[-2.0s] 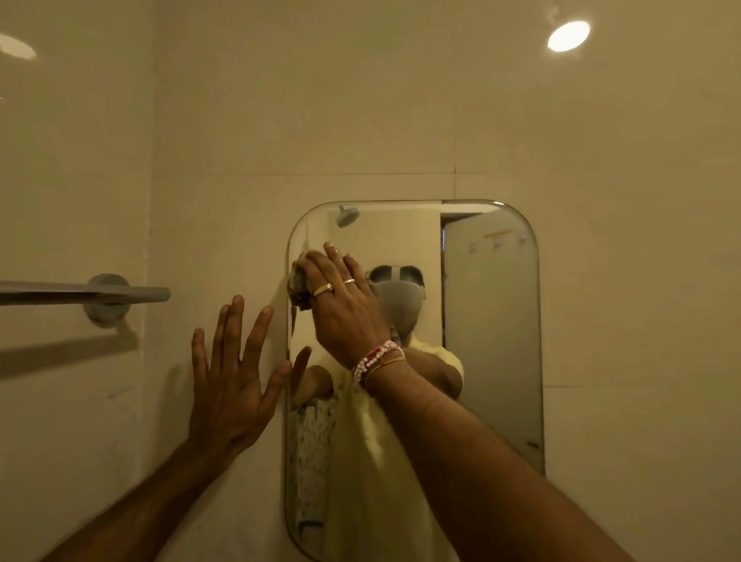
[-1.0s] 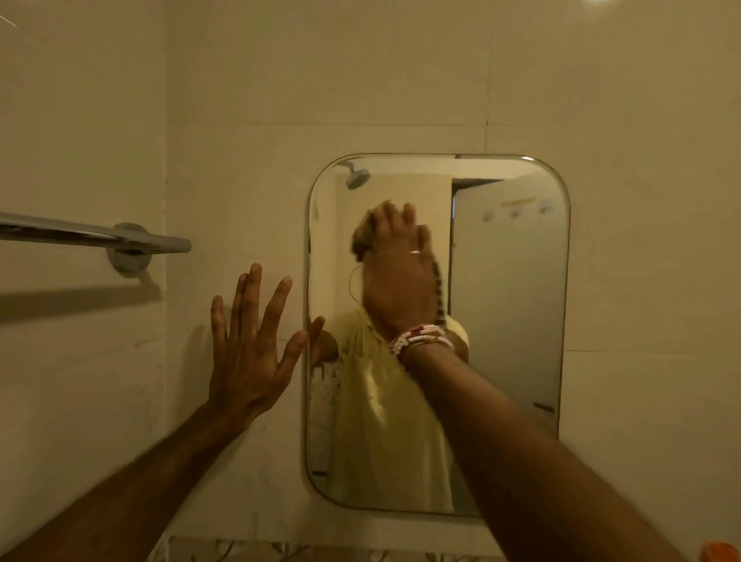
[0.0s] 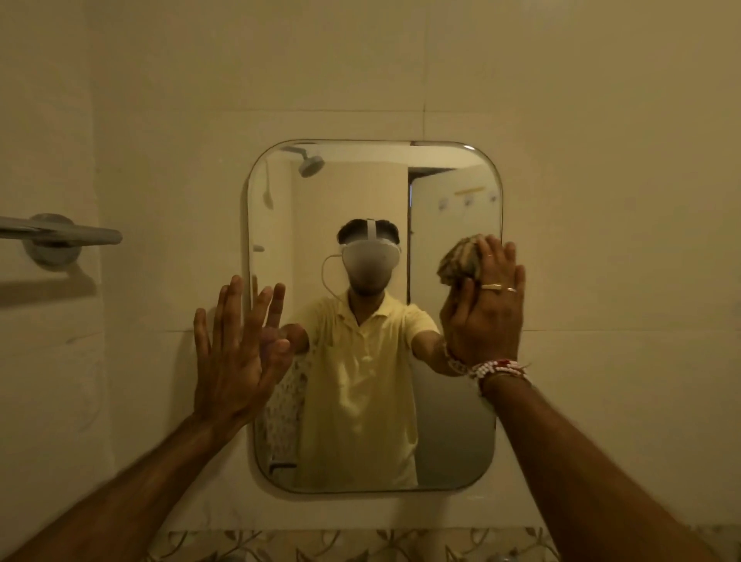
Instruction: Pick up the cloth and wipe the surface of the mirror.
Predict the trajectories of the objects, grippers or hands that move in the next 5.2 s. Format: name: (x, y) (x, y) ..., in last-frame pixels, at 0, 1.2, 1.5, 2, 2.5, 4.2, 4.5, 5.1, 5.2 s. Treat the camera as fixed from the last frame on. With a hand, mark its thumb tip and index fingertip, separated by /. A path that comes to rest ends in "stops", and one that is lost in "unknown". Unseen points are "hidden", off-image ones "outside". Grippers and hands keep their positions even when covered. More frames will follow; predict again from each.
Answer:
striped cloth: (465, 264) (292, 380) (381, 368) (440, 395) (282, 427) hidden (419, 127) (254, 248) (252, 307)
left hand: (282, 338)/(260, 287) (234, 366)/(212, 317) (280, 369)/(257, 320) (289, 382)/(267, 333) (233, 400)/(215, 350) unknown
right hand: (470, 277)/(484, 241) (295, 394)/(279, 353) (394, 381)/(389, 341) (438, 413)/(454, 377) (279, 448)/(268, 404) unknown

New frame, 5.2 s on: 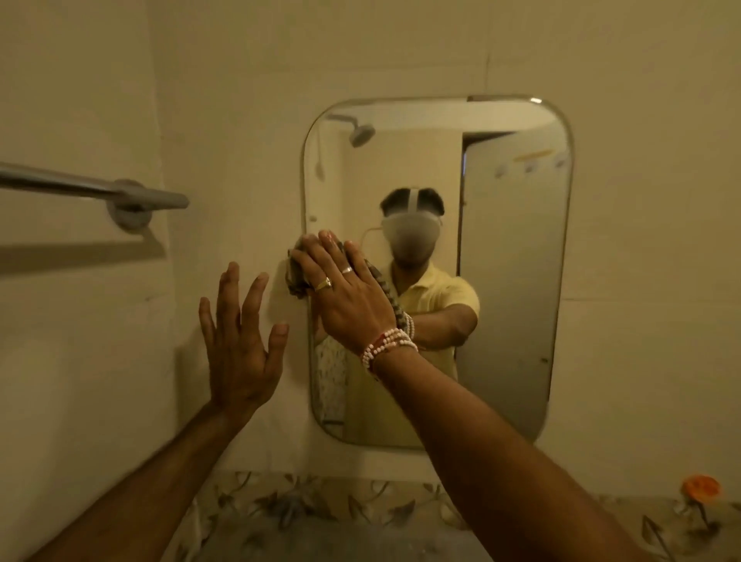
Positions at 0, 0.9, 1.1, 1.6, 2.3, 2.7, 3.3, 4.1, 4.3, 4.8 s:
striped cloth: (308, 271) (476, 401) (495, 368) (526, 137) (363, 236) (382, 360) (479, 314) outside outside outside
left hand: (281, 314)/(260, 274) (381, 370)/(363, 326) (392, 358)/(374, 314) (371, 341)/(351, 304) (333, 338)/(314, 296) (340, 347)/(321, 303) (432, 344)/(418, 293) outside outside outside
right hand: (320, 288)/(303, 246) (479, 414)/(478, 377) (495, 377)/(504, 338) (527, 156)/(546, 114) (370, 268)/(355, 225) (396, 370)/(368, 340) (506, 337)/(494, 297) outside outside outside

